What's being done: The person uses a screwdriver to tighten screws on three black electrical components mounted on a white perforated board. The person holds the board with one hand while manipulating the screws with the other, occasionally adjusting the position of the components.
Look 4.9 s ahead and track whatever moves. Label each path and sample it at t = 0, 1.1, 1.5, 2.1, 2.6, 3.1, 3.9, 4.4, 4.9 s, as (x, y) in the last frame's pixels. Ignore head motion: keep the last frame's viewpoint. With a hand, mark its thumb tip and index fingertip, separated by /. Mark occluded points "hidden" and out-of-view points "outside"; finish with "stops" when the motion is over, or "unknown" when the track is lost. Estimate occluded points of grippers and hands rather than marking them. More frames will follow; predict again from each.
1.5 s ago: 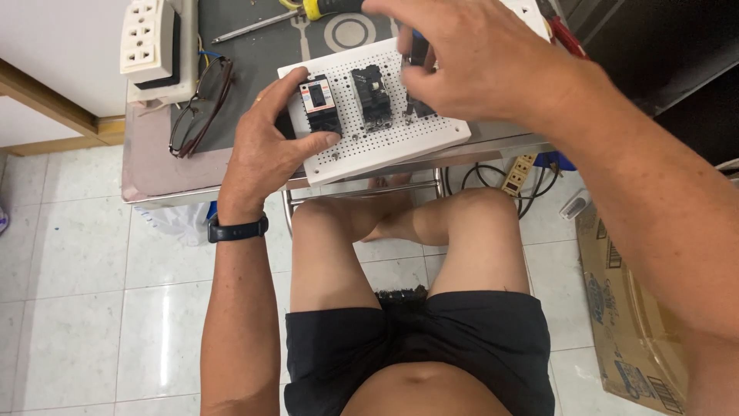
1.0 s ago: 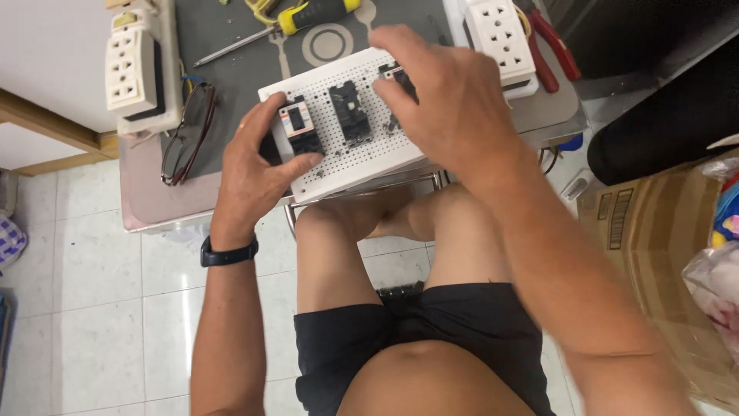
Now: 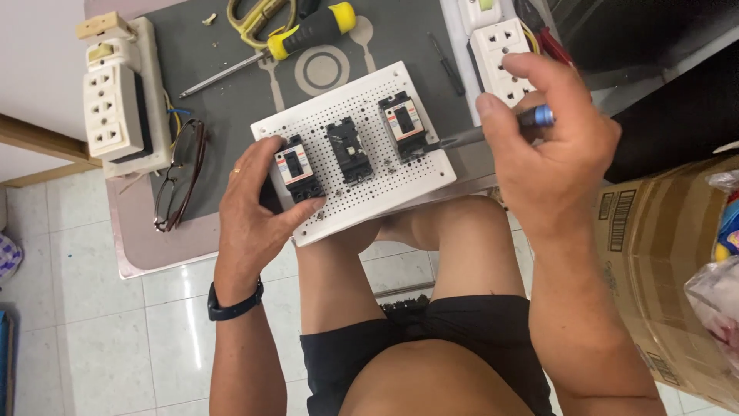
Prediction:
black screwdriver with blue cap: (491, 131) (440, 117) (422, 112) (424, 110) (413, 118) (410, 110) stops
right hand: (488, 92)/(503, 68) (407, 96)/(381, 79) (404, 108)/(388, 81) (413, 98)/(370, 70) (405, 96)/(366, 77) (399, 91)/(391, 86) (382, 102)/(393, 94) (397, 118)/(379, 87) (408, 105)/(382, 84)

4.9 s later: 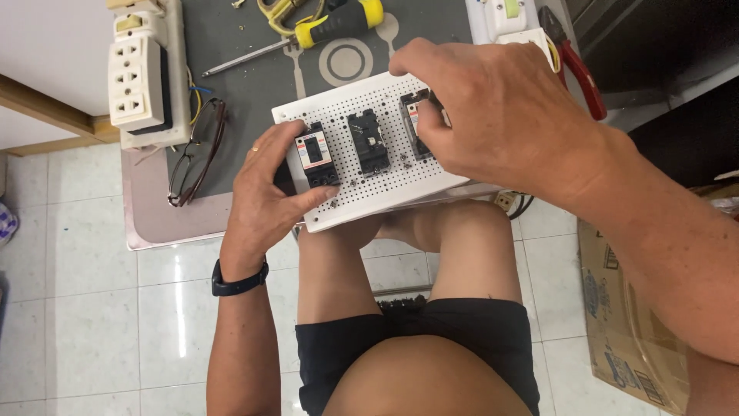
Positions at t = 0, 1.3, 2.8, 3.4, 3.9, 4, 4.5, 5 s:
black screwdriver with blue cap: (436, 104) (438, 112) (421, 119) (429, 118) (433, 110) (437, 112) stops
right hand: (436, 97)/(413, 73) (426, 99)/(402, 78) (416, 109)/(375, 81) (421, 114)/(369, 90) (408, 112)/(408, 87) (415, 116)/(429, 93) (420, 116)/(383, 92) (413, 105)/(419, 85)

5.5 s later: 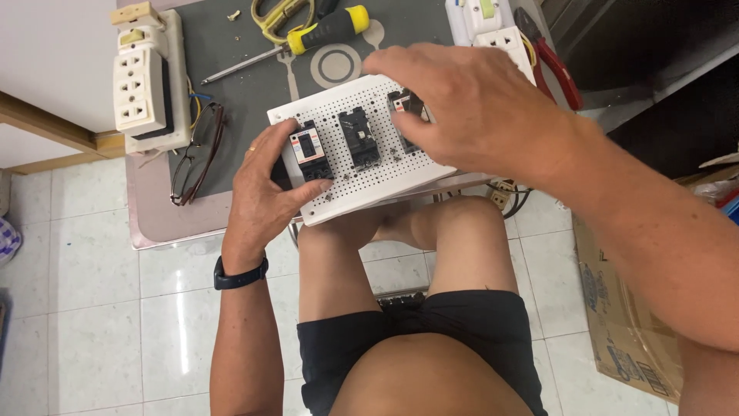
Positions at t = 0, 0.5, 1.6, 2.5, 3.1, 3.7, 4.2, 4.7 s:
right hand: (399, 109)/(377, 71) (404, 110)/(373, 81) (404, 89)/(391, 71) (402, 102)/(363, 76) (394, 97)/(378, 75) (413, 111)/(376, 73) (394, 100)/(393, 71) (407, 89)/(385, 67)

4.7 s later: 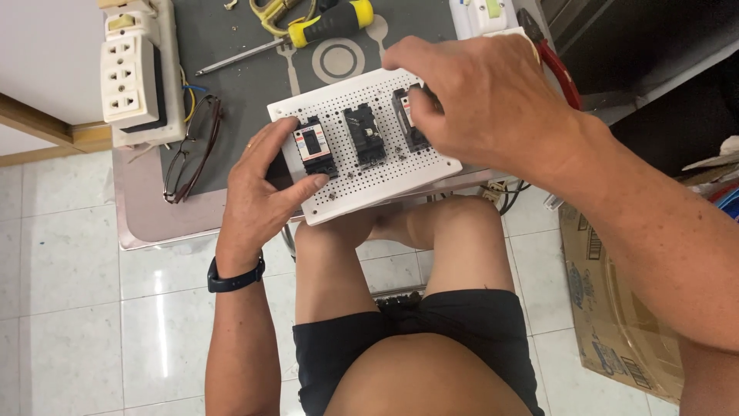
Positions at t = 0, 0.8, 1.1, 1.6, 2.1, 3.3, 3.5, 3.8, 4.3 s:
black screwdriver with blue cap: (432, 99) (429, 98) (428, 100) (436, 100) (437, 103) (440, 104) (441, 94) (442, 96) (446, 90)
right hand: (422, 87)/(399, 63) (416, 89)/(399, 58) (418, 97)/(391, 61) (427, 88)/(397, 56) (430, 97)/(408, 54) (434, 94)/(407, 60) (423, 83)/(419, 55) (426, 98)/(412, 49) (423, 90)/(412, 44)

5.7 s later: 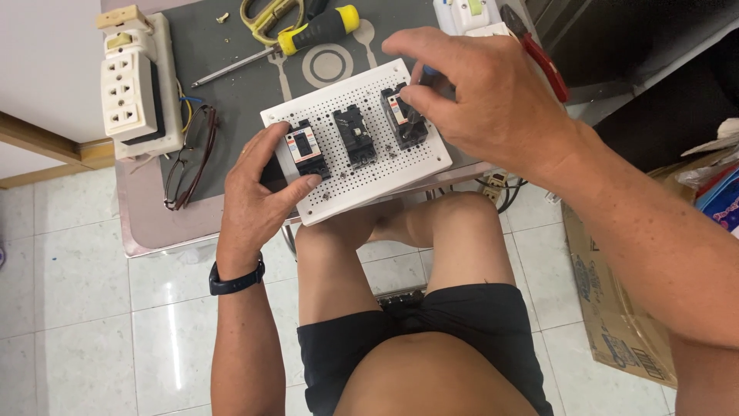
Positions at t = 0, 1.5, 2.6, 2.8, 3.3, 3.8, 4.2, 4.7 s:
black screwdriver with blue cap: (424, 88) (428, 93) (416, 87) (413, 88) (418, 81) (464, 112) (464, 121) (463, 122)
right hand: (408, 84)/(391, 45) (407, 98)/(391, 64) (409, 83)/(366, 49) (414, 92)/(362, 51) (418, 84)/(365, 36) (464, 108)/(443, 71) (461, 120)/(447, 86) (459, 123)/(442, 88)

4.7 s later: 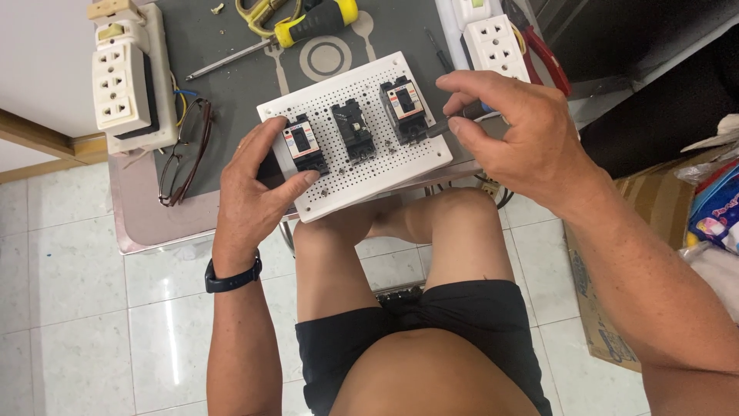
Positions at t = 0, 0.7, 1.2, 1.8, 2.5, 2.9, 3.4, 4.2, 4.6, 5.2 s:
black screwdriver with blue cap: (464, 117) (439, 112) (441, 105) (416, 119) (426, 104) (429, 119) (441, 113) (432, 109) (459, 95) (454, 74)
right hand: (461, 118)/(444, 82) (420, 116)/(409, 92) (419, 121)/(460, 96) (415, 132)/(419, 112) (409, 125)/(450, 91) (429, 135)/(452, 101) (427, 131)/(483, 101) (410, 128)/(466, 101) (452, 91)/(470, 95) (432, 80)/(468, 87)

